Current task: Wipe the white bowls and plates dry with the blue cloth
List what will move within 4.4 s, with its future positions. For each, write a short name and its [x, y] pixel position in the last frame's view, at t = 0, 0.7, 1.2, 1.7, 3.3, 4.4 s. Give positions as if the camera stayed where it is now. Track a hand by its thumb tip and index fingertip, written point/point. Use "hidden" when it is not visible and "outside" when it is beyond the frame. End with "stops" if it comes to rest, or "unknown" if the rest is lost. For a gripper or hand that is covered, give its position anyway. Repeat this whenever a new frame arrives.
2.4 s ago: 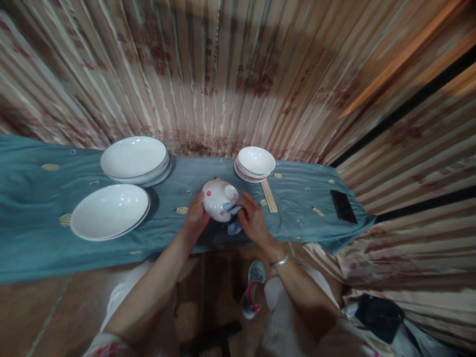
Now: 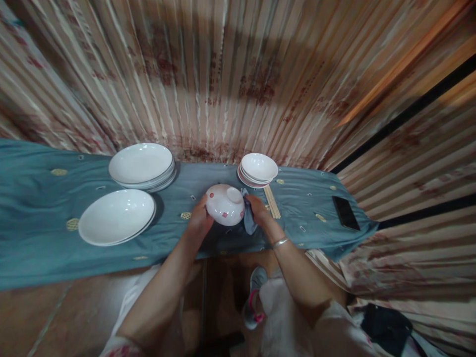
white bowl with red rim and red dots: [225, 204] [218, 199] [222, 198] [232, 202] [235, 203] hidden
blue cloth: [248, 215] [236, 209] [237, 211] hidden hidden [213, 215]
left hand: [209, 193]/[214, 189] [204, 190]/[209, 185] [211, 190]/[215, 188] [229, 190]/[228, 186] [225, 211]/[218, 202] unknown
right hand: [242, 192]/[240, 199] [225, 221]/[233, 201] [229, 217]/[233, 207] [248, 206]/[248, 208] [256, 200]/[253, 201] [220, 222]/[214, 225]

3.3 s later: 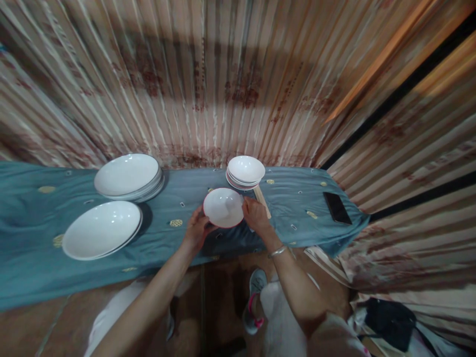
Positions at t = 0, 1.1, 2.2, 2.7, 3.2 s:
white bowl with red rim and red dots: [224, 207] hidden [222, 210] [224, 196] [247, 162]
blue cloth: hidden [200, 221] [256, 226] [249, 219] [249, 219]
right hand: [245, 203]/[242, 203] [208, 228]/[202, 230] [246, 210]/[247, 219] [243, 203]/[244, 211] [263, 174]/[256, 178]

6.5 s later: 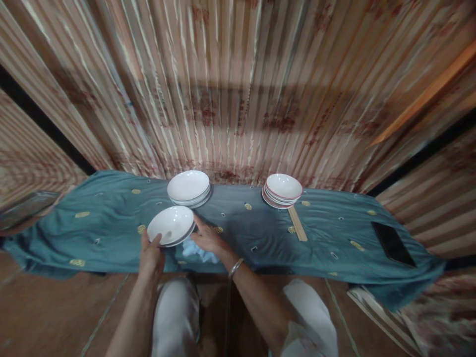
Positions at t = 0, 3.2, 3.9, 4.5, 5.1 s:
blue cloth: [198, 253] [249, 235] [239, 228] [247, 233] [235, 224]
white bowl with red flower pattern: [170, 224] [237, 225] stops
right hand: [191, 235]/[187, 213] [252, 227]/[243, 218] [247, 236]/[239, 232] [258, 230]/[257, 221] [239, 236]/[233, 232]

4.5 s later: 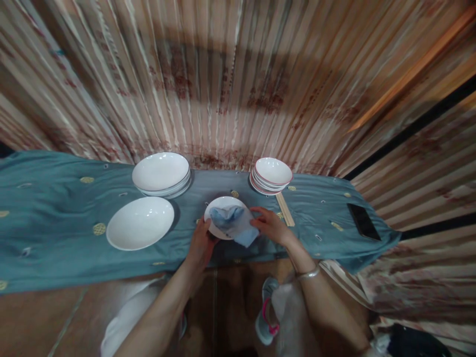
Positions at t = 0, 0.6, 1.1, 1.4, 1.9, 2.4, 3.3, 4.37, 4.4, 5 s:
blue cloth: [234, 223] [220, 214] [219, 218] [212, 213] [214, 199] [230, 197] [224, 225] [235, 208] [236, 208] [236, 228]
left hand: [212, 217]/[213, 211] [208, 209]/[214, 208] [206, 208]/[217, 207] [204, 210]/[214, 207] [204, 211]/[215, 204] [212, 212]/[214, 204] stops
right hand: [247, 220]/[244, 210] [225, 227]/[218, 223] [225, 232]/[214, 233] [216, 230]/[203, 220] [217, 212]/[209, 201] [232, 208]/[229, 201] [228, 231]/[226, 235] [236, 220]/[235, 222] [237, 220]/[235, 223] [241, 230]/[238, 236]

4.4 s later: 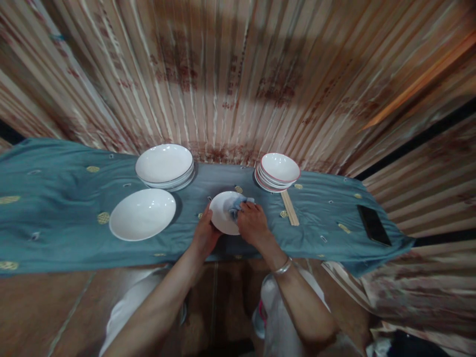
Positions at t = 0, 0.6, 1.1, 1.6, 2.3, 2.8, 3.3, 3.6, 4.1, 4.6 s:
blue cloth: [239, 204] [238, 225] [231, 233] [220, 229] [214, 216] [218, 200] [231, 195] [236, 197] [240, 204] [236, 219]
right hand: [239, 216]/[238, 219] [243, 226]/[240, 233] [233, 233]/[234, 242] [224, 232]/[219, 234] [218, 222]/[211, 228] [219, 216]/[211, 209] [228, 213]/[226, 204] [235, 213]/[233, 207] [242, 216]/[240, 217] [236, 220]/[240, 226]

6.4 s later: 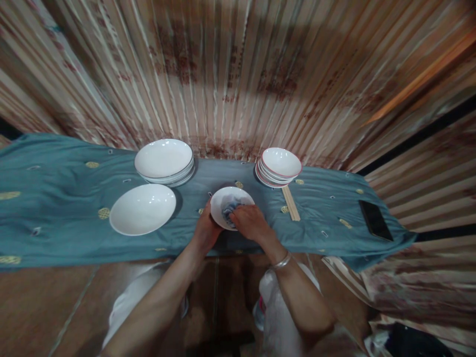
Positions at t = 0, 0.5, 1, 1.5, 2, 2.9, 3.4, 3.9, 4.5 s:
blue cloth: [231, 211] [228, 223] [244, 215] [259, 200] [259, 199] [267, 191] [247, 193] [237, 188] [246, 191]
white bowl with red flower pattern: [232, 208] [234, 208] [232, 208] [233, 207] [231, 206] [245, 209] [244, 212] [241, 211] [238, 211]
left hand: [215, 197]/[222, 194] [219, 197]/[224, 194] [221, 203]/[220, 195] [235, 218]/[237, 204] [244, 223]/[252, 220] [238, 200]/[232, 199] [236, 201]/[233, 200] [234, 199]/[231, 198] [229, 197]/[227, 197]
right hand: [230, 214]/[234, 221] [228, 233]/[229, 229] [246, 223]/[246, 225] [264, 205]/[266, 212] [259, 206]/[258, 210] [267, 200]/[263, 193] [237, 208]/[230, 195] [245, 192]/[235, 186] [253, 195]/[244, 189]

